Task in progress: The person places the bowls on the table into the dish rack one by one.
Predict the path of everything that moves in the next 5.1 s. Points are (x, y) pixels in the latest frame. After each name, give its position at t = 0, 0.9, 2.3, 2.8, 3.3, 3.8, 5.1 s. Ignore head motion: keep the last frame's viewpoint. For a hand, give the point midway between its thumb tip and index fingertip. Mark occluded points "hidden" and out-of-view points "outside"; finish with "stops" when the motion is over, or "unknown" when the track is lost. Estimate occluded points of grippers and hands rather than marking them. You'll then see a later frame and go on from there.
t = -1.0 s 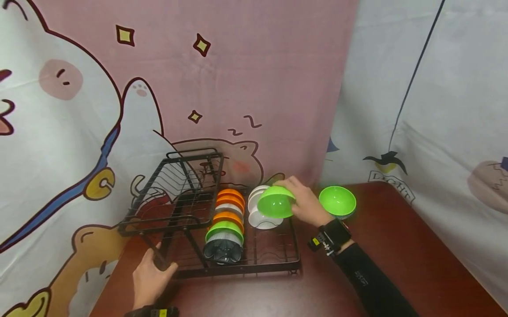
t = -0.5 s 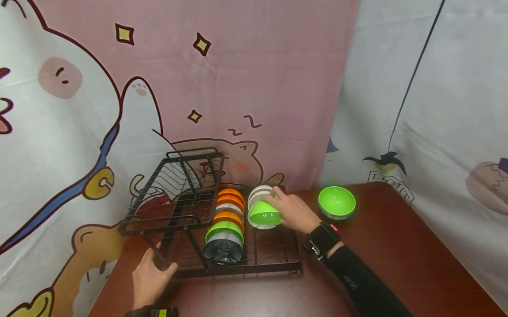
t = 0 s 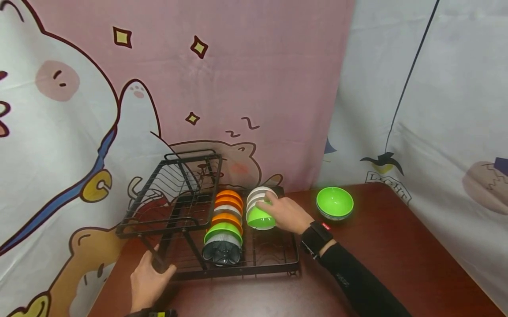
green plastic bowl: (334, 202) (334, 202) (334, 202) (334, 202) (334, 202) (333, 202) (359, 182)
right hand: (265, 212) (265, 221) (262, 221) (306, 180) (346, 194) (352, 198) (357, 186)

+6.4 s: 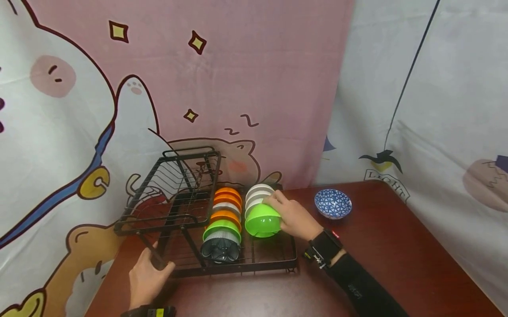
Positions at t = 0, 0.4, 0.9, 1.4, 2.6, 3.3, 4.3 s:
green plastic bowl: (263, 220) (261, 228) (262, 234) (263, 235) (264, 229) stops
right hand: (270, 212) (265, 223) (267, 229) (265, 227) (276, 214) (307, 186) (346, 206)

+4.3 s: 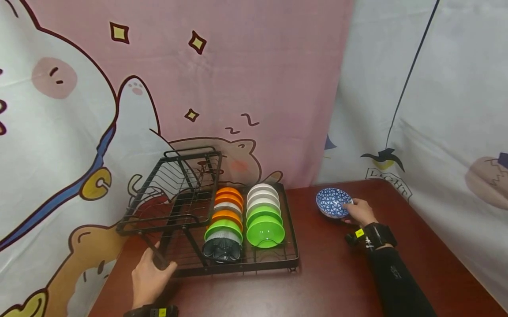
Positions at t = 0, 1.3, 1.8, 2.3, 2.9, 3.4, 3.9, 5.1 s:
blue patterned ceramic bowl: (333, 203) (307, 194) (269, 218) (263, 235) (264, 240) (267, 244) stops
right hand: (348, 205) (318, 186) (277, 210) (266, 232) stops

